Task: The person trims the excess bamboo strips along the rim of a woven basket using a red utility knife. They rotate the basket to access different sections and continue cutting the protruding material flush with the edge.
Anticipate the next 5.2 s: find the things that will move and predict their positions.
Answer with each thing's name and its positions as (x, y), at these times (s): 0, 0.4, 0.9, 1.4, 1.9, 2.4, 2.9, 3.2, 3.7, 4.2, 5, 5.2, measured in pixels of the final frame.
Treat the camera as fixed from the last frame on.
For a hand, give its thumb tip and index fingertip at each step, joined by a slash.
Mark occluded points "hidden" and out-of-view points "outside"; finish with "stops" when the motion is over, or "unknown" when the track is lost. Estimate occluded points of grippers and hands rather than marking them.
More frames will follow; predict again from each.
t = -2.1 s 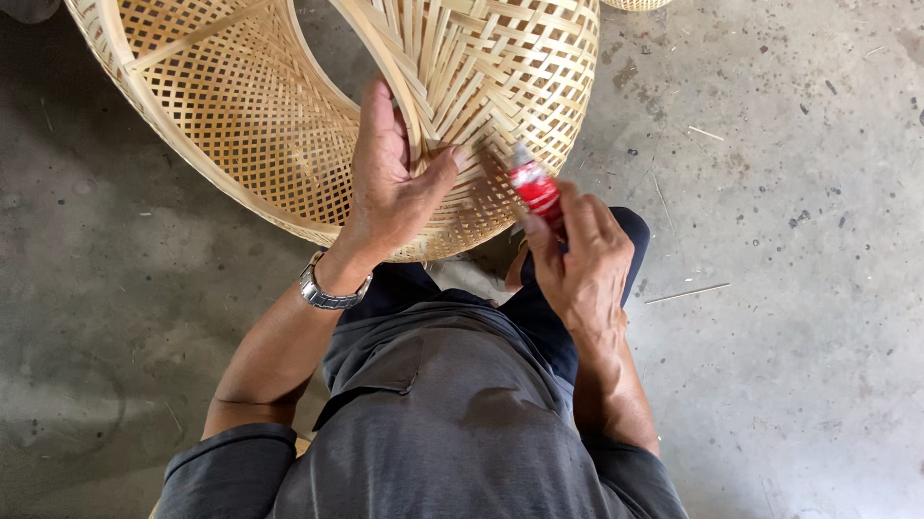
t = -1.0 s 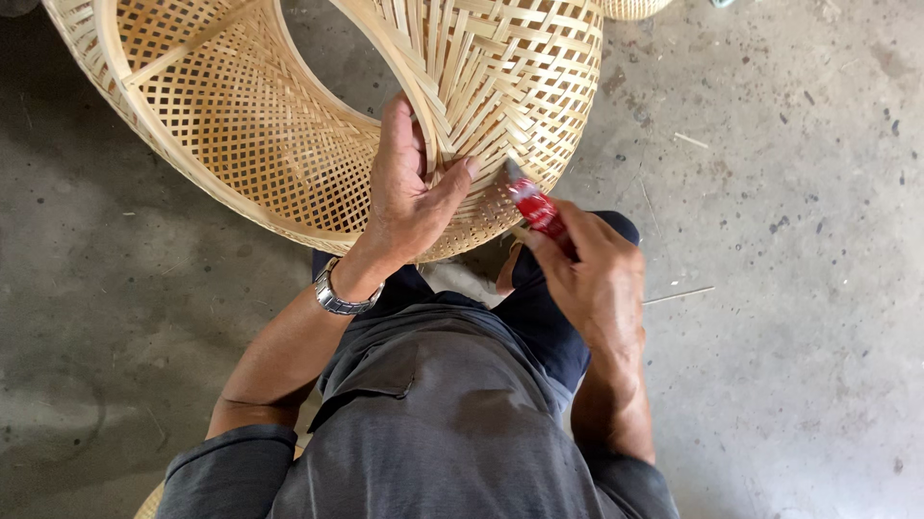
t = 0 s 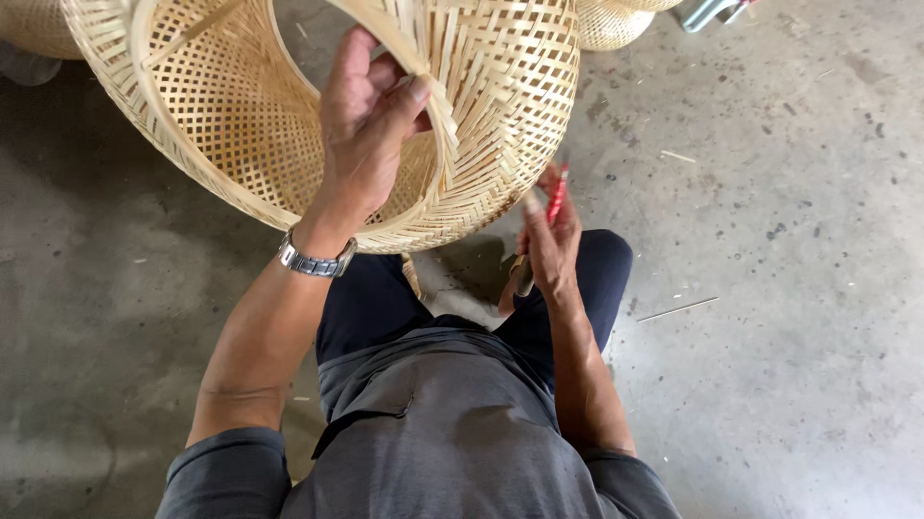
large woven bamboo basket: (329, 87) (306, 94) (281, 116) (282, 117) (283, 119) (286, 122) (283, 121) (285, 118) (281, 118) (258, 123) (248, 126) (249, 124)
red-wrapped knife with wooden handle: (553, 208) (492, 197) (558, 195) (519, 203) (495, 190) (490, 183) (504, 185) (503, 184) (476, 236) (462, 223) (435, 191) (489, 182)
left hand: (423, 77)/(414, 32) (399, 111)/(380, 74) (371, 120)/(347, 84) (394, 131)/(332, 64) (401, 131)/(333, 64) (408, 138)/(337, 67) (426, 157)/(338, 66) (434, 150)/(355, 78) (425, 133)/(402, 97) (408, 100)/(385, 70) stops
right hand: (532, 201)/(550, 166) (495, 208)/(511, 165) (548, 206)/(569, 171) (510, 211)/(527, 168) (494, 209)/(509, 138) (477, 198)/(501, 120) (479, 213)/(460, 151) (484, 211)/(462, 154) (450, 257)/(426, 212) (444, 229)/(487, 156) (417, 198)/(420, 132) (432, 191)/(427, 138)

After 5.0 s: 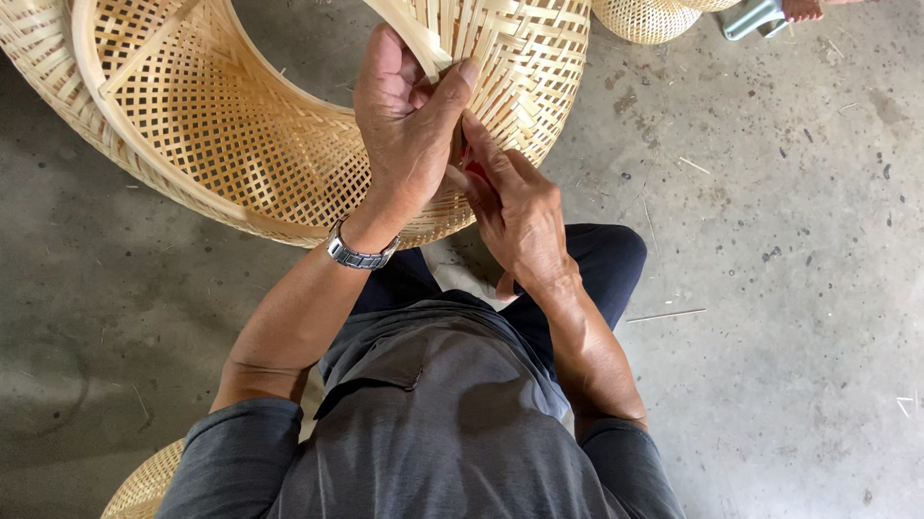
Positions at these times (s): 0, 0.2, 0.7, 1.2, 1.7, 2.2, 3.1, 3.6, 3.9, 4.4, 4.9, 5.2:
large woven bamboo basket: (300, 79) (302, 77) (312, 77) (385, 91) (361, 77) (369, 76) (344, 77) (362, 77) (382, 92) (375, 100) stops
red-wrapped knife with wooden handle: (478, 173) (529, 171) (621, 167) (638, 173) (596, 198) (596, 197) (597, 222) (580, 240) (611, 254) (564, 231) (545, 212) (544, 213)
left hand: (468, 67)/(446, 40) (467, 67)/(446, 36) (463, 98)/(454, 64) outside (453, 19)/(461, 23) (465, 62)/(466, 25) (463, 115)/(472, 76) (501, 153)/(507, 132) (500, 163)/(506, 147) (516, 183)/(521, 162) (512, 188)/(517, 171) (510, 189)/(517, 169)
right hand: (457, 178)/(473, 110) (471, 173)/(478, 117) (601, 135)/(608, 127) (604, 179)/(622, 94) (580, 173)/(589, 148) (551, 169)/(609, 139) (574, 202)/(598, 150) (601, 196)/(606, 153) (643, 232)/(642, 188) (550, 235)/(581, 197) (531, 219)/(565, 181) (525, 223)/(557, 185)

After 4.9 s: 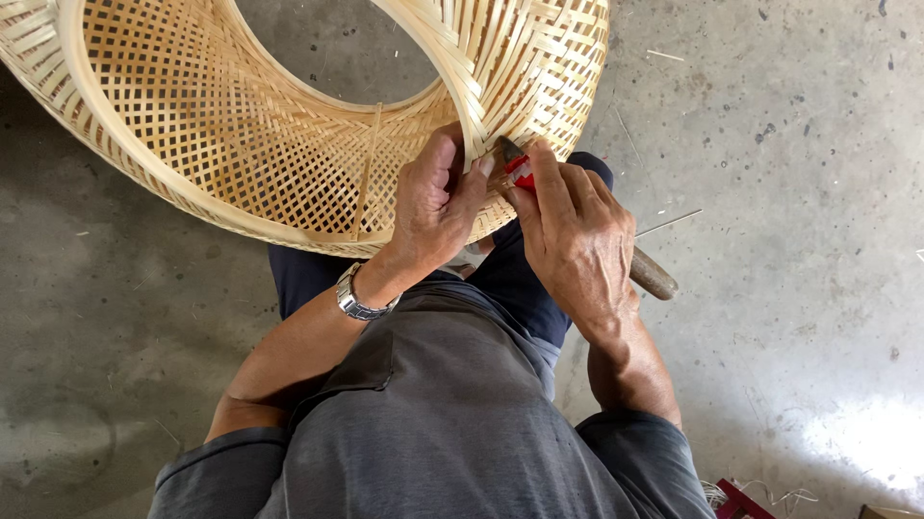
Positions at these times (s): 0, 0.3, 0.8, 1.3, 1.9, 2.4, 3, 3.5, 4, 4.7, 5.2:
large woven bamboo basket: (306, 87) (307, 87) (312, 88) (308, 87) (310, 86) (310, 88) (320, 87) (317, 82) (320, 73) (328, 77) (344, 81)
red-wrapped knife with wooden handle: (525, 177) (523, 179) (545, 184) (542, 176) (544, 175) (525, 171) (517, 174) (505, 165) (494, 154) (496, 168) (523, 191)
left hand: (485, 156)/(487, 136) (483, 157)/(487, 133) (485, 162)/(484, 135) (484, 162)/(481, 140) (490, 168)/(488, 146) (480, 154)/(484, 138) (482, 152)/(487, 126) (470, 150)/(482, 91) (456, 151)/(484, 89) (442, 145)/(454, 86) (446, 137)/(445, 115)
right hand: (511, 188)/(541, 139) (505, 194)/(533, 145) (527, 197)/(559, 154) (521, 184)/(555, 143) (525, 191)/(561, 151) (509, 183)/(533, 137) (502, 186)/(523, 148) (502, 180)/(515, 148) (502, 177)/(517, 129) (507, 188)/(514, 144) (509, 200)/(524, 168)

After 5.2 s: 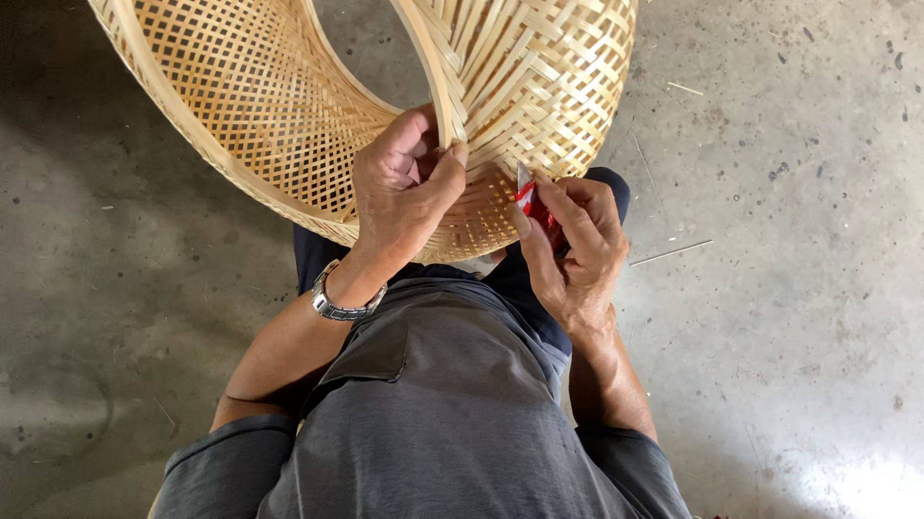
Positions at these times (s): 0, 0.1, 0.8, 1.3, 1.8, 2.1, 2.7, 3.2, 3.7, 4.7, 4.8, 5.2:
large woven bamboo basket: (364, 87) (369, 89) (364, 88) (378, 101) (383, 107) (382, 106) (391, 97) (405, 86) (355, 54) (340, 54) stops
red-wrapped knife with wooden handle: (534, 206) (535, 209) (551, 202) (568, 191) (558, 179) (549, 180) (637, 164) (650, 193) (602, 182) (580, 159) (580, 158) (579, 181)
left hand: (461, 148)/(462, 126) (469, 149)/(466, 125) (464, 168)/(474, 131) (479, 178)/(481, 141) (482, 181)/(484, 139) (483, 181)/(484, 138) (480, 177)/(482, 151) outside (456, 2)/outside (485, 127)/(449, 38) (478, 122)/(444, 36) (470, 117)/(434, 48)
right hand: (520, 215)/(537, 183) (518, 218)/(537, 185) (499, 194)/(532, 125) (516, 185)/(533, 131) (504, 185)/(516, 143) (507, 182)/(509, 147) (591, 162)/(650, 75) (605, 198)/(648, 105) (555, 168)/(597, 124) (517, 136)/(617, 66) (517, 137)/(614, 64) (570, 171)/(581, 118)

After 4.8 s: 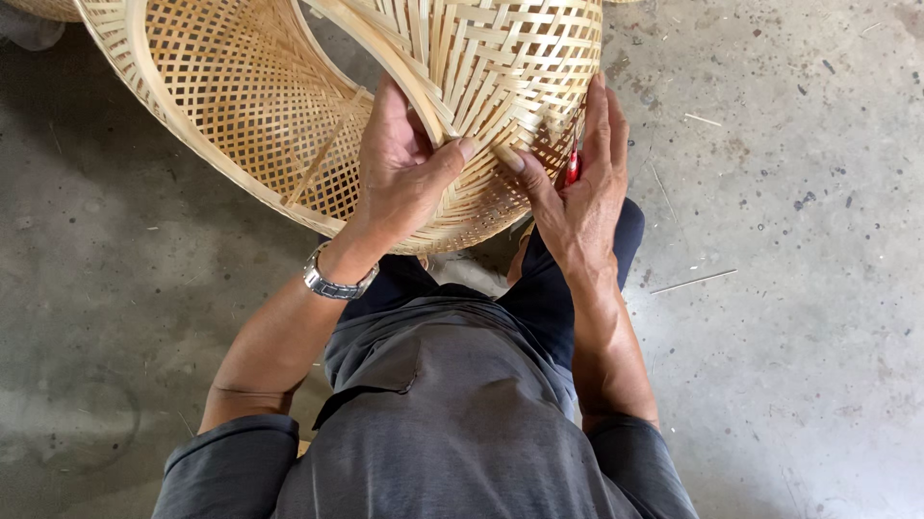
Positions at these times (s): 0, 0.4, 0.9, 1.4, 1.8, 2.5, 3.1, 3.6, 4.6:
large woven bamboo basket: (344, 84) (340, 85) (335, 89) (353, 95) (360, 99) (381, 84) (385, 68) (350, 39) (343, 33)
red-wrapped knife with wooden handle: (570, 170) (565, 188) (519, 188) (514, 194) (516, 201) (638, 164) (607, 230) (508, 252) (576, 307)
left hand: (470, 137)/(436, 61) (462, 133)/(426, 72) (460, 145)/(430, 77) (464, 169)/(447, 98) (474, 178)/(454, 105) (348, 66)/(377, 79) (469, 25)/(481, 1) (502, 76)/(512, 44) (428, 61)/(421, 8)
right hand: (510, 152)/(597, 81) (557, 180)/(562, 129) (483, 199)/(520, 132) (507, 176)/(484, 149) (523, 180)/(496, 167) (565, 175)/(628, 78) (608, 203)/(609, 152) (521, 215)/(514, 205) (591, 197)/(573, 180)

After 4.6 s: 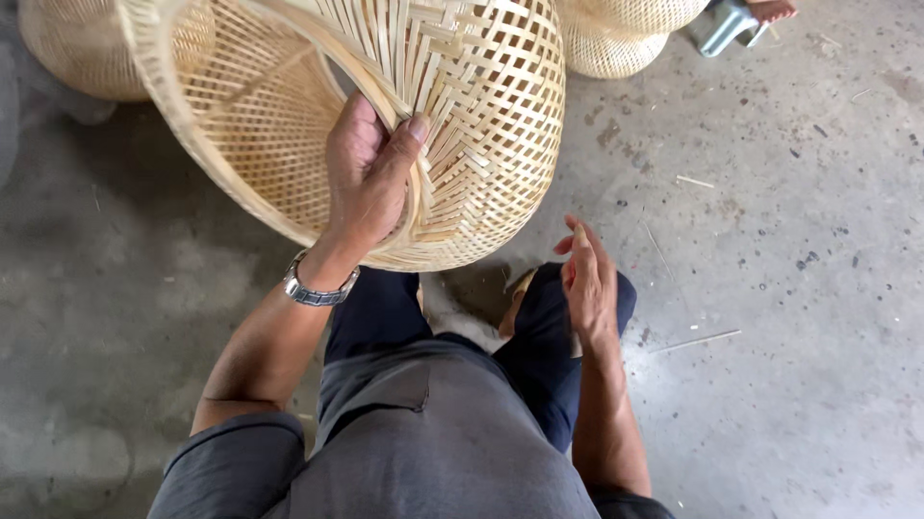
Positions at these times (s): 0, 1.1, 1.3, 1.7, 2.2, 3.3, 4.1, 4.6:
large woven bamboo basket: (349, 104) (291, 160) (292, 159) (291, 160) (291, 161) (286, 154) stops
red-wrapped knife with wooden handle: (576, 340) (474, 212) (475, 212) (474, 211) (474, 213) (489, 229) (487, 199) (590, 270)
left hand: (421, 123)/(415, 81) (421, 176)/(414, 153) (423, 177)/(416, 155) (426, 179)/(416, 156) (425, 180)/(415, 157) (423, 171)/(418, 155) (422, 179)/(416, 156) (420, 178)/(412, 151)
right hand: (583, 234)/(568, 219) (461, 225)/(482, 181) (463, 225)/(486, 183) (461, 225)/(486, 186) (460, 226)/(485, 189) (483, 260)/(453, 207) (481, 212)/(488, 150) (479, 207)/(466, 161)

